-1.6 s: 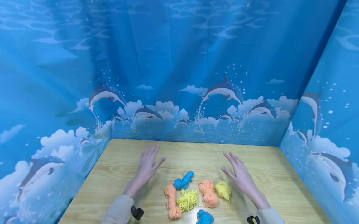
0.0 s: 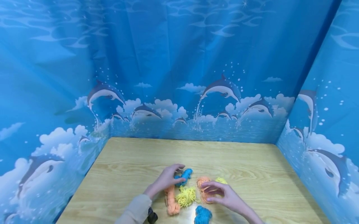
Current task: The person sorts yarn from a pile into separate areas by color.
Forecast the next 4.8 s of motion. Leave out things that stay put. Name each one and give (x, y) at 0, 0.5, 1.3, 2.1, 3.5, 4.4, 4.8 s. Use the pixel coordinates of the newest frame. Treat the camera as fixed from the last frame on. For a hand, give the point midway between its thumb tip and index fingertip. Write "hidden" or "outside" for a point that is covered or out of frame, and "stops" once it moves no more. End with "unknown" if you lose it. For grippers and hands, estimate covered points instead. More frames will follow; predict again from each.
slim blue yarn skein: (184, 177) (184, 177) (185, 175) (168, 153) (156, 156) hidden hidden
short blue yarn bundle: (203, 215) (203, 215) (202, 216) (202, 217) (202, 218) (197, 211) (196, 187)
left hand: (185, 174) (185, 178) (186, 176) (169, 154) (157, 157) unknown
right hand: (204, 193) (198, 208) (197, 216) (199, 218) (200, 220) (197, 211) (196, 188)

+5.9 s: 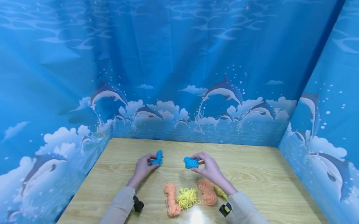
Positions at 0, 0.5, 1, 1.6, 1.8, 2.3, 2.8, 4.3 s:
short blue yarn bundle: (191, 163) (184, 155) (177, 155) (172, 157) (172, 158) stops
left hand: (157, 161) (157, 161) (157, 161) (157, 161) (157, 161) (157, 161) (156, 160) (175, 165)
right hand: (190, 164) (182, 157) (176, 156) (171, 158) (171, 158) (168, 159) (173, 151) (204, 167)

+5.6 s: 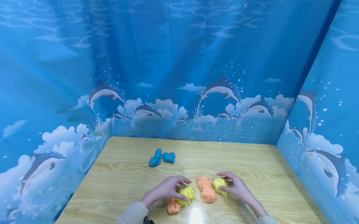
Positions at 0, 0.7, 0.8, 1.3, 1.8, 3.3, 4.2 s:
loose yellow yarn bundle: (187, 195) (187, 196) (187, 196) (188, 185) (187, 172) (189, 156) (192, 156)
left hand: (189, 192) (188, 197) (189, 196) (190, 186) (188, 171) (190, 155) (194, 154)

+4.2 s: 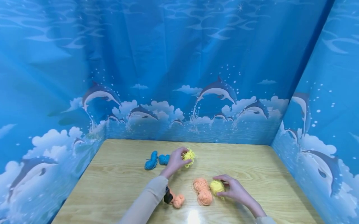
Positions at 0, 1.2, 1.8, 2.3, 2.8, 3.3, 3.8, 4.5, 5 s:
yellow yarn ball: (217, 187) (217, 187) (220, 177) (218, 167) (212, 162) (206, 162) (202, 162) stops
right hand: (214, 187) (215, 188) (218, 177) (216, 167) (211, 163) (204, 162) (200, 162) (202, 159) (205, 162)

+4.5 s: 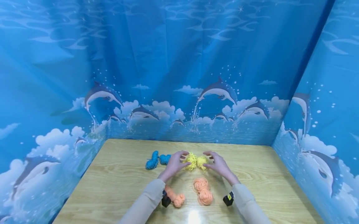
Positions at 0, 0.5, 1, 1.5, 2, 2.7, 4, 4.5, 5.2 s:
thick orange yarn skein: (203, 191) (203, 191) (203, 191) (203, 191) (203, 191) (203, 191) (207, 189) (219, 177) (231, 166)
left hand: (190, 159) (187, 159) (183, 163) (178, 172) (175, 186) (173, 195) (173, 198) stops
right hand: (203, 159) (205, 162) (206, 171) (205, 177) (204, 182) (200, 186) (204, 183) (217, 171) (230, 161)

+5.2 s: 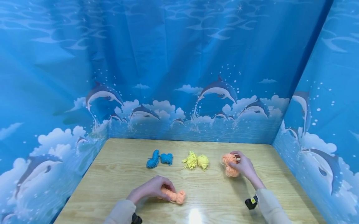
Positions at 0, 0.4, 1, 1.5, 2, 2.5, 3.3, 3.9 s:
slim orange yarn skein: (173, 195) (173, 196) (173, 195) (174, 188) (180, 176) (188, 171) (207, 160) (221, 159)
left hand: (172, 197) (172, 197) (171, 196) (174, 189) (180, 176) (189, 171) (208, 161) (220, 160)
right hand: (230, 159) (234, 157) (236, 159) stops

